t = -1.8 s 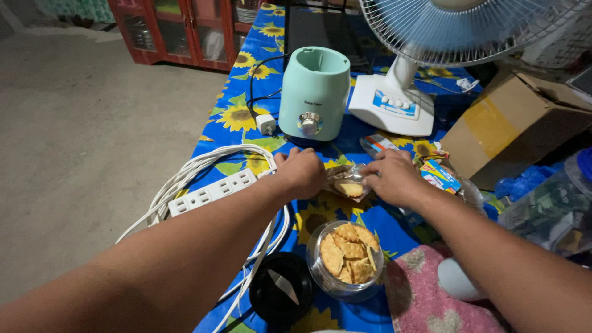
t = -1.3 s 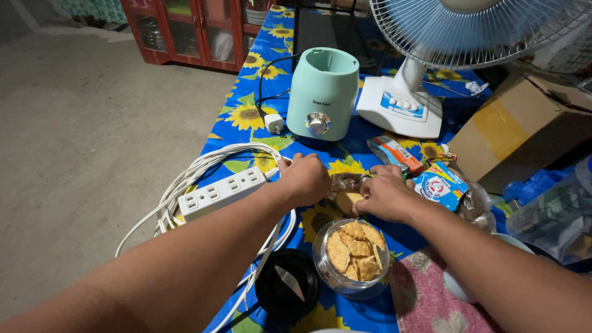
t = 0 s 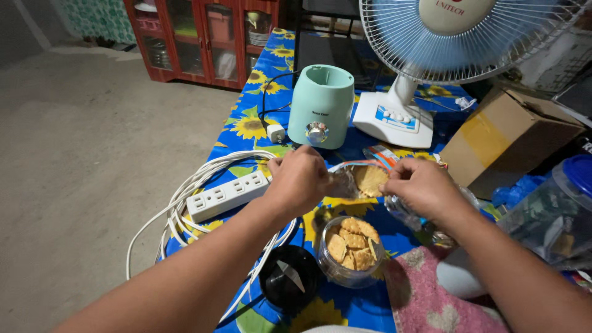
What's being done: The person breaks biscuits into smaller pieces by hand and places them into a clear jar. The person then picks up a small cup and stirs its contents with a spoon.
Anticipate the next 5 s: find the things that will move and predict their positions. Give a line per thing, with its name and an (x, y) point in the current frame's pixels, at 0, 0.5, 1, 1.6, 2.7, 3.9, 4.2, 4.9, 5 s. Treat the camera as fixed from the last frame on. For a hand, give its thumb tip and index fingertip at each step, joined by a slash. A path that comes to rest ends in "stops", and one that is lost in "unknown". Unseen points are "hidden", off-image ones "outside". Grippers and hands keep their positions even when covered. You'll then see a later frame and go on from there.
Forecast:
orange and blue biscuit wrapper: (354, 178) (360, 185) (361, 193) (374, 205) (372, 188) (362, 189) (349, 192) stops
round biscuit: (371, 180) (379, 195) (380, 216) (387, 226) (377, 186) (377, 175) (373, 183) (367, 196) (366, 198)
left hand: (330, 184)/(322, 184) (330, 189)/(325, 190) (327, 212)/(324, 209) (345, 236)/(342, 233) (349, 180)/(341, 184) (362, 196)/(342, 198) (361, 206)/(349, 185) (372, 194)/(356, 197) (369, 198)/(352, 199)
right hand: (383, 188)/(393, 188) (396, 207)/(406, 209) (393, 231)/(405, 231) (409, 244)/(420, 234) (397, 187)/(400, 181) (395, 175)/(400, 179) (394, 182)/(392, 185) (380, 199)/(372, 195) (379, 201)/(370, 199)

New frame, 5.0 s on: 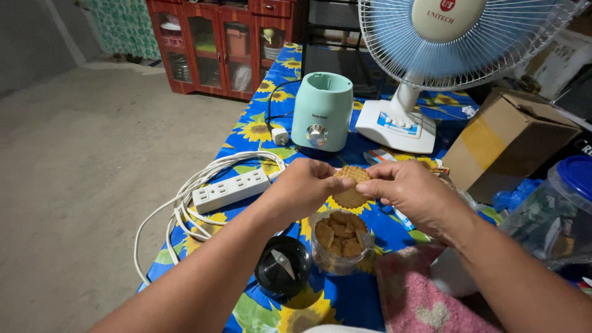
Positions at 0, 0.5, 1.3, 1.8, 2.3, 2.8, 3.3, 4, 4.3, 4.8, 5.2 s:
orange and blue biscuit wrapper: (332, 179) (331, 179) (337, 186) (343, 177) (330, 173) (334, 173) (350, 184) stops
round biscuit: (351, 186) (346, 192) (365, 178) (363, 157) (349, 174) (351, 185) (348, 182) (353, 183) stops
left hand: (350, 184)/(338, 187) (344, 193)/(334, 199) (328, 196)/(315, 193) (331, 183)/(321, 171) (331, 191)/(326, 175) (326, 192)/(327, 179) (330, 172)/(332, 174) (338, 206)/(322, 205) (344, 211)/(346, 199) (354, 218)/(336, 216) (357, 236)/(337, 231)
right hand: (360, 187)/(355, 187) (356, 194)/(354, 199) (377, 177)/(378, 174) (368, 151)/(372, 146) (348, 174)/(348, 167) (352, 191)/(353, 182) (351, 173)/(355, 171) (353, 212)/(358, 204) (388, 205)/(390, 201) (398, 222)/(395, 213) (392, 234)/(399, 229)

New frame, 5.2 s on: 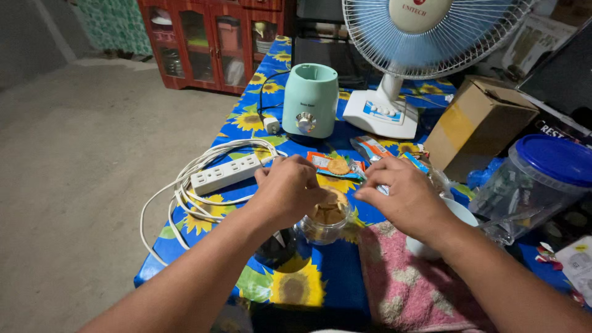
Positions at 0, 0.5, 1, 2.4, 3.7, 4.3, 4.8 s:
small pale blue cup: (441, 231) (441, 231) (441, 231) (444, 225) (432, 221) (408, 232) (408, 234)
metal spoon: (495, 221) (495, 221) (495, 221) (482, 225) (471, 212) (440, 221) (440, 223)
left hand: (330, 201)/(313, 199) (348, 216)/(344, 186) (411, 233)/(394, 191) (466, 257)/(443, 195) (449, 250)/(429, 210) (423, 268)/(404, 222) (424, 270)/(401, 223)
right hand: (360, 197)/(367, 194) (414, 188)/(409, 182) (484, 183)/(484, 169) (496, 215)/(490, 219) (487, 201)/(488, 202) (454, 209)/(452, 209) (448, 215)/(445, 215)

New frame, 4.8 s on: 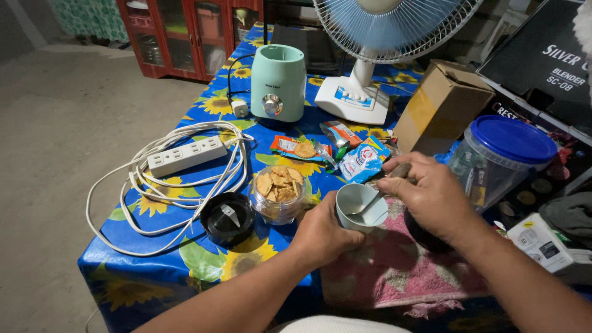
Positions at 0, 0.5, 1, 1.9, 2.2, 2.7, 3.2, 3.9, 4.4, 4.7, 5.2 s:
left hand: (363, 238)/(348, 196) (361, 239)/(347, 197) (366, 240)/(350, 198) (360, 258)/(336, 186) (358, 264)/(338, 188) (352, 267)/(335, 188) (353, 265)/(333, 188) (355, 263)/(333, 185) (353, 266)/(333, 189) (343, 264)/(343, 202) (343, 273)/(340, 213)

